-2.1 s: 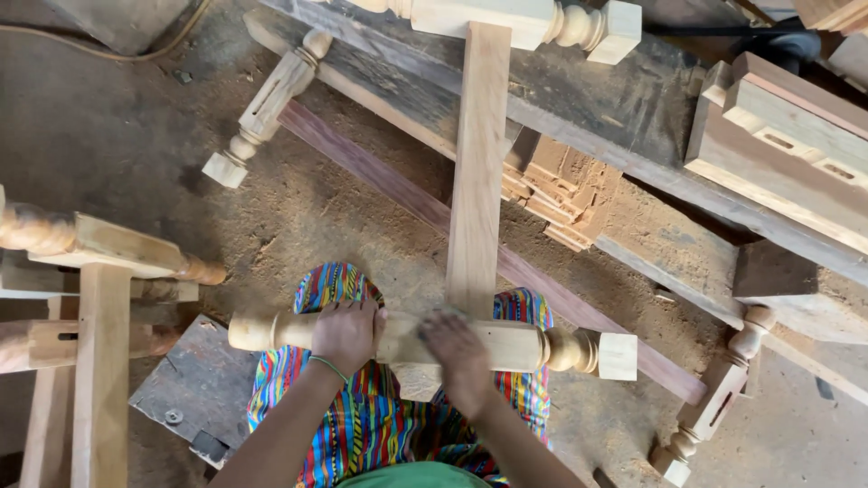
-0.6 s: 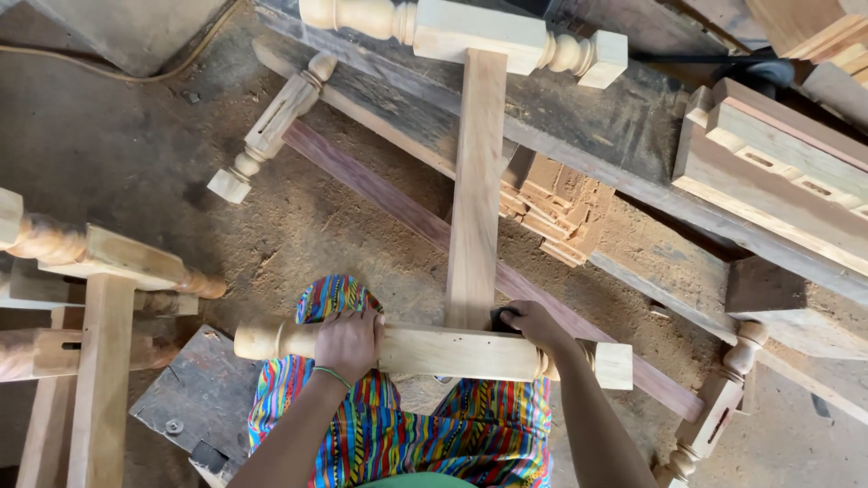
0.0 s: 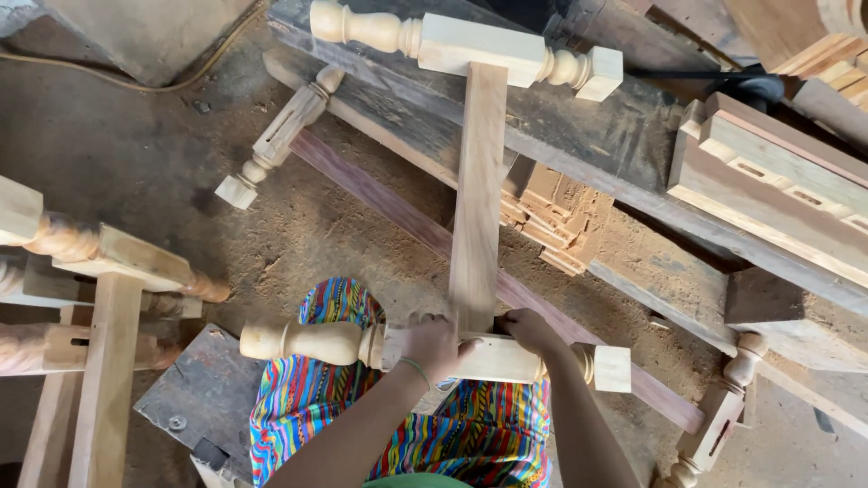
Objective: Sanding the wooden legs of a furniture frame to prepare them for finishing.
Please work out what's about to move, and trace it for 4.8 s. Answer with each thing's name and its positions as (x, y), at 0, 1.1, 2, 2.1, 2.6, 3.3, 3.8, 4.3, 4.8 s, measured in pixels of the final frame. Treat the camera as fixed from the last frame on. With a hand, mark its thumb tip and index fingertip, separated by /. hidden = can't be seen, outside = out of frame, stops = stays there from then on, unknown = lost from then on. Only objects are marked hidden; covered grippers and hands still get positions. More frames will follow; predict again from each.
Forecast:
pale wooden H-shaped frame with turned legs: (479, 201) (479, 203) (479, 202) (479, 202) (481, 196) (481, 198) (501, 181) (498, 170) (500, 179)
small dark sandpaper piece: (500, 324) (498, 328) (499, 325) (501, 327) (520, 336) (661, 371) (698, 312) (661, 361) (567, 336)
left hand: (476, 341)/(451, 309) (466, 329)/(450, 302) (459, 325)/(451, 302) (459, 326)/(452, 302) (424, 341)/(422, 309) (265, 338)/(263, 332) (323, 363)/(315, 354) (326, 354)/(313, 342) (306, 347)/(295, 348)
right hand: (502, 320)/(501, 319) (505, 331)/(506, 328) (504, 323)/(505, 321) (505, 328)/(507, 325) (526, 356)/(525, 345) (680, 395)/(668, 386) (716, 327)/(709, 321) (662, 374)/(664, 368) (548, 348)/(554, 343)

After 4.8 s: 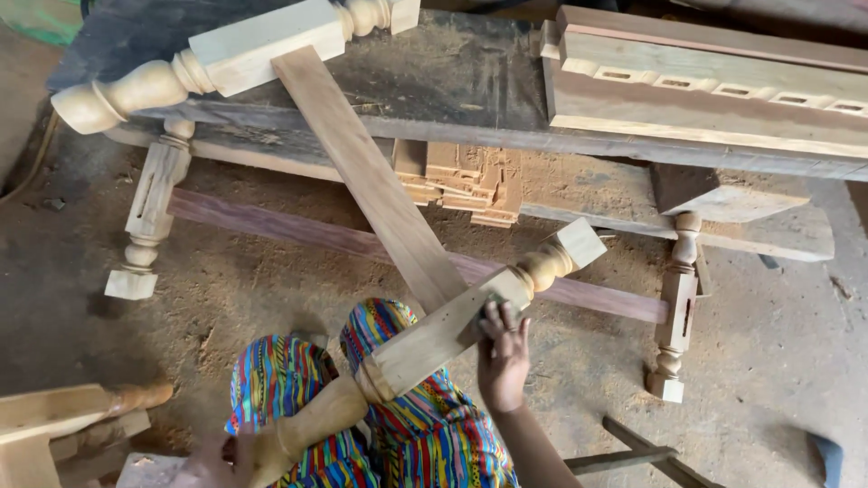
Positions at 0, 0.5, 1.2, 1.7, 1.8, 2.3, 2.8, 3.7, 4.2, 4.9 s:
small dark sandpaper piece: (488, 316) (515, 297) (422, 349) (389, 363) (414, 353) (437, 350) (442, 357) (438, 343) (402, 367) (494, 285)
right hand: (475, 334)/(478, 328) (504, 314)/(500, 306) (436, 358)/(422, 351) (394, 383)/(386, 384) (419, 366)/(410, 364) (462, 340)/(433, 333) (452, 374)/(447, 368) (454, 346)/(440, 338) (423, 374)/(413, 362) (491, 306)/(484, 294)

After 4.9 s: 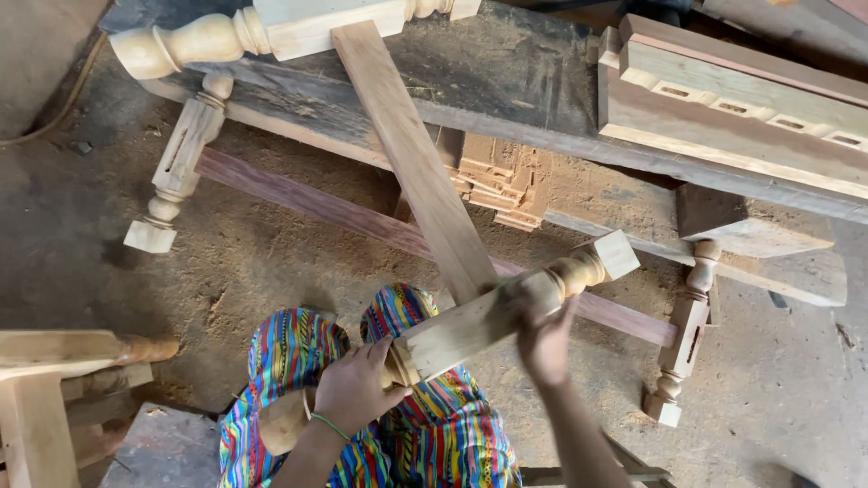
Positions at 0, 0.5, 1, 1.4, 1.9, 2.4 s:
small dark sandpaper piece: (526, 291) (450, 320) (502, 332) (446, 361) (477, 361) (499, 340)
right hand: (520, 312)/(515, 299) (464, 334)/(444, 323) (532, 350)/(505, 340) (530, 338)/(477, 346) (477, 368)/(494, 344) (486, 351)/(503, 324)

